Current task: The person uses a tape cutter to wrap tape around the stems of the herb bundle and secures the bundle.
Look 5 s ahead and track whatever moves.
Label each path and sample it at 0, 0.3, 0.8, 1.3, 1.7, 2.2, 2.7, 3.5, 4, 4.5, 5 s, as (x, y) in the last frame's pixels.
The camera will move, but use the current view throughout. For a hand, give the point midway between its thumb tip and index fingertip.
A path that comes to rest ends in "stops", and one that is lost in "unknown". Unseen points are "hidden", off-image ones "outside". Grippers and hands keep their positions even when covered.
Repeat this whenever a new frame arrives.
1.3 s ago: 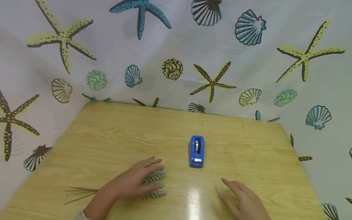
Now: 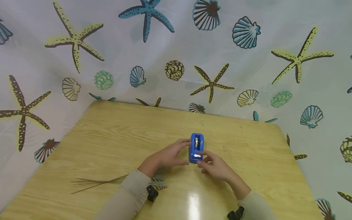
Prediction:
strip of clear tape: hidden hidden hidden hidden hidden (197, 156) (197, 160) (197, 166) (197, 171) stops
left hand: (180, 148) (184, 144) (187, 143) (187, 142) (187, 142) (187, 142) (187, 142) (187, 143) (187, 142) (188, 142) (171, 151)
right hand: (186, 153) (186, 150) (185, 149) (186, 148) (186, 149) (186, 155) (187, 160) (186, 168) (187, 175) (186, 179) (183, 180)

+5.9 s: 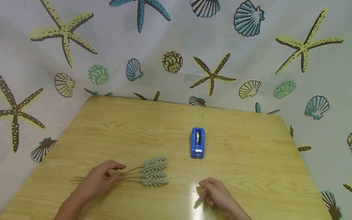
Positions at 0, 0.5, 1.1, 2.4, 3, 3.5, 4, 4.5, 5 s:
dried herb bundle: (122, 176) (123, 177) (123, 174) (163, 174) (184, 173) (196, 172) (203, 170) stops
left hand: (122, 165) (115, 174) (114, 172) (152, 169) (172, 167) (180, 166) (185, 165) (187, 166) (187, 167)
right hand: (188, 176) (188, 176) (189, 176) (190, 171) (191, 170) (189, 169) (187, 171) (187, 173) (186, 168)

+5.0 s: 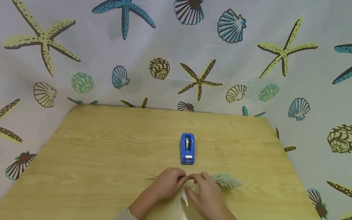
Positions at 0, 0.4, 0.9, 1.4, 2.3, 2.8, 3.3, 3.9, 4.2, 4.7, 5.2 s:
dried herb bundle: (195, 178) (194, 179) (194, 179) (192, 178) (192, 176) (193, 176) (191, 175) (192, 174) stops
left hand: (178, 174) (177, 173) (179, 173) (178, 172) (176, 172) (174, 171) (173, 170) (174, 170) (174, 169) stops
right hand: (177, 175) (178, 171) (180, 173) (180, 173) (183, 173) (184, 172) (180, 172) (181, 170) (181, 169) stops

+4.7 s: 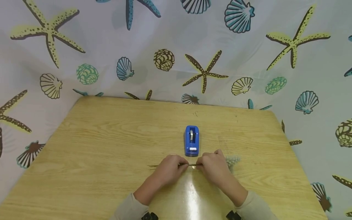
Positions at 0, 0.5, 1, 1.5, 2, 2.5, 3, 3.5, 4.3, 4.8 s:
dried herb bundle: (195, 165) (195, 164) (193, 163) (194, 164) (193, 162) (194, 161) (195, 161) (194, 160) stops
strip of clear tape: (193, 165) (192, 164) (190, 162) (191, 163) (191, 162) (191, 160) stops
left hand: (178, 160) (177, 159) (177, 157) (178, 159) (177, 157) (179, 157) (178, 155) stops
right hand: (185, 161) (184, 159) (182, 158) (183, 158) (182, 158) (183, 157) (184, 155) stops

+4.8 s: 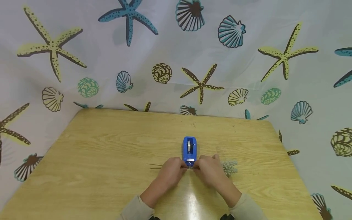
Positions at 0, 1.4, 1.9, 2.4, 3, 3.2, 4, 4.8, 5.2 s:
left hand: (177, 163) (176, 161) (176, 160) (175, 159) (175, 158) (175, 159) (174, 153) (180, 140) (175, 143)

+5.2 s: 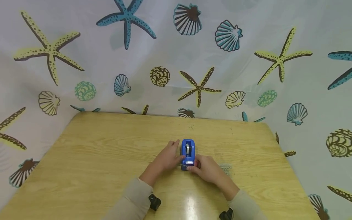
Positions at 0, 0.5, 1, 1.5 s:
left hand: (174, 146) (174, 166) stops
right hand: (181, 162) (180, 166) (176, 167) (176, 169)

